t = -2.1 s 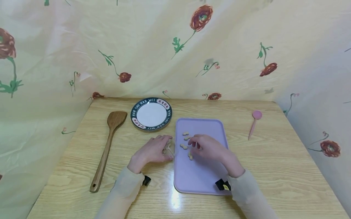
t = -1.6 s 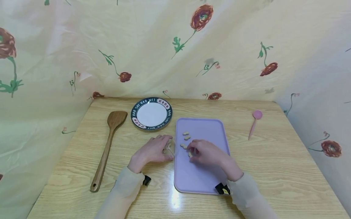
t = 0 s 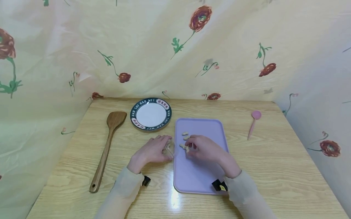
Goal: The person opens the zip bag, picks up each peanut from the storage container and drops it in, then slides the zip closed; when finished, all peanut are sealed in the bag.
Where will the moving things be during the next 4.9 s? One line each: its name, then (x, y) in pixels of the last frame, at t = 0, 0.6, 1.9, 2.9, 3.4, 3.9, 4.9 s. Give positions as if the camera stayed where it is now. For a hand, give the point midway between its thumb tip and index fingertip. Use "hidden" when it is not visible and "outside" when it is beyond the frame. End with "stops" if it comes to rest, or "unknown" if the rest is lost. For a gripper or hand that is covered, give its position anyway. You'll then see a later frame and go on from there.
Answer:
peanut in shell: (187, 149) (179, 146) hidden hidden hidden hidden hidden
right hand: (192, 151) (183, 148) (181, 149) (189, 140) (193, 138) (191, 139) (191, 140)

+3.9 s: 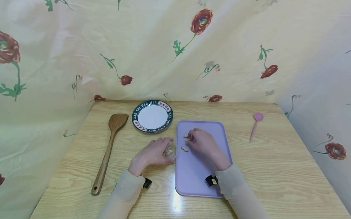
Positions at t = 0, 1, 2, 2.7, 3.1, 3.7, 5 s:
peanut in shell: (187, 141) (187, 141) (179, 150) (176, 152) hidden hidden hidden
right hand: (193, 141) (192, 141) (185, 151) (183, 152) (183, 151) (184, 149) (192, 138)

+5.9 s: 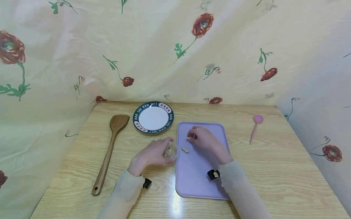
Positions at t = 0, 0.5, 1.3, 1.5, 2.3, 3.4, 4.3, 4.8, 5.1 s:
peanut in shell: (189, 138) (185, 144) (177, 153) (176, 154) hidden hidden hidden hidden hidden
right hand: (193, 139) (191, 143) (184, 152) (184, 153) (185, 151) (189, 150) (191, 149) (189, 147) (185, 150)

